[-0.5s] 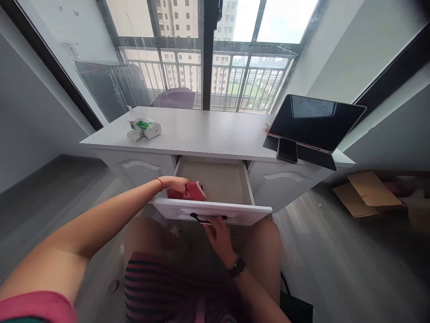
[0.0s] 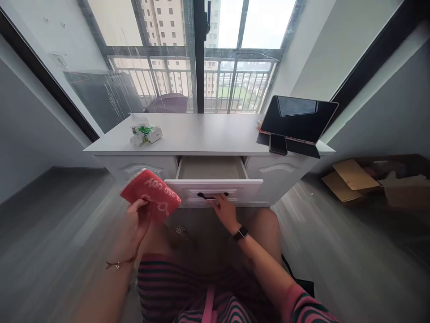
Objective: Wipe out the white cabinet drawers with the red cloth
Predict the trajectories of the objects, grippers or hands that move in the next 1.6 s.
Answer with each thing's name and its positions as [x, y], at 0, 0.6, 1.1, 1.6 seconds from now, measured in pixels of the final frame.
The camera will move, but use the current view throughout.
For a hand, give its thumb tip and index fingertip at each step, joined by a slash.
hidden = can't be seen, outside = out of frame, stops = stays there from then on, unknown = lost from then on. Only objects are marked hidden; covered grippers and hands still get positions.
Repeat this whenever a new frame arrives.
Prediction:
red cloth: [152, 195] [174, 181] [236, 184] [217, 197]
left hand: [151, 199]/[149, 196] [182, 183]/[174, 179] [239, 190]/[242, 186] [224, 203]/[227, 199]
right hand: [212, 200]/[211, 197] [245, 174]/[243, 170] [248, 168]/[243, 174] [248, 168]/[243, 174]

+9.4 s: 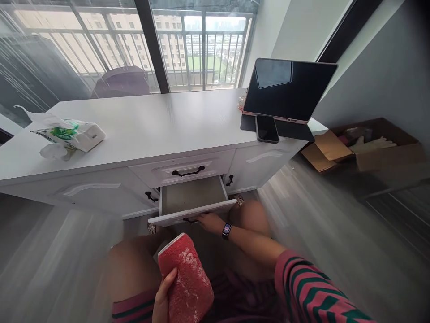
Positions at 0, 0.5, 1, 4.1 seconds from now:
red cloth: [186, 279] [196, 204] [218, 210] [185, 223]
white drawer with black handle: [193, 204] [197, 216] [194, 211] [198, 214]
left hand: [180, 271]/[181, 264] [202, 207]/[196, 197] [221, 216]/[223, 212] [183, 224]/[186, 222]
right hand: [199, 223]/[196, 220] [198, 237]/[192, 234] [199, 239]/[194, 236] [201, 239]/[196, 239]

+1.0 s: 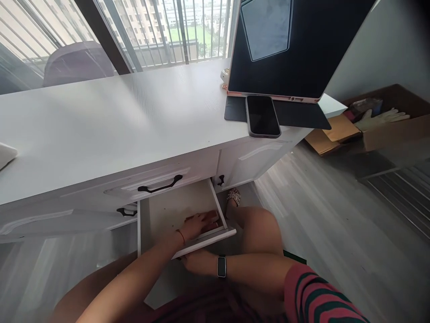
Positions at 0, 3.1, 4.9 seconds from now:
red cloth: [207, 222] [168, 243] [208, 219]
left hand: [211, 229]/[214, 222] [166, 245]/[169, 242] [222, 215]/[219, 212]
right hand: [186, 260]/[181, 256] [189, 259]/[184, 258] [205, 199]/[213, 207]

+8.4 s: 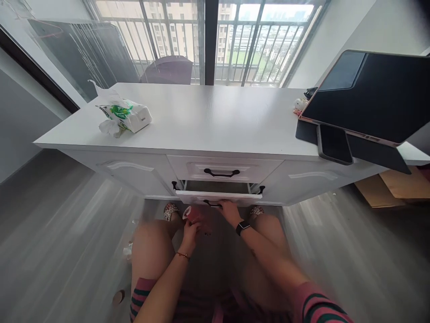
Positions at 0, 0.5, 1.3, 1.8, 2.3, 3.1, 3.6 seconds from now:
red cloth: [196, 218] [200, 215] [235, 270] [226, 286] [226, 292] [230, 295] [228, 302]
left hand: [202, 223]/[197, 220] [205, 221]/[201, 216] [233, 302]/[222, 269] outside/[219, 278] [210, 305]/[205, 268] [216, 294]/[213, 264] [211, 314]/[200, 250]
right hand: [218, 208]/[217, 206] [215, 200]/[215, 189] [249, 300]/[243, 274] [256, 319]/[241, 286] [258, 295]/[244, 282] [275, 280]/[247, 272] [256, 306]/[246, 274]

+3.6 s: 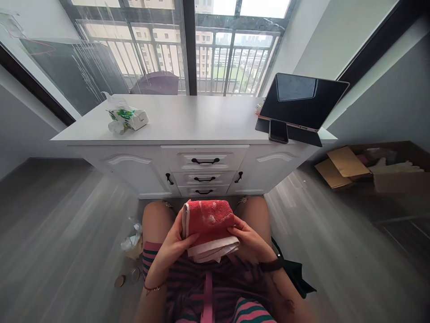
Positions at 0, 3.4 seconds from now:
red cloth: [210, 230] [271, 174]
white drawer with black handle: [205, 158] [207, 184]
left hand: [198, 233]/[190, 204] [206, 202]/[207, 201]
right hand: [228, 228]/[222, 217] [277, 161]/[266, 159]

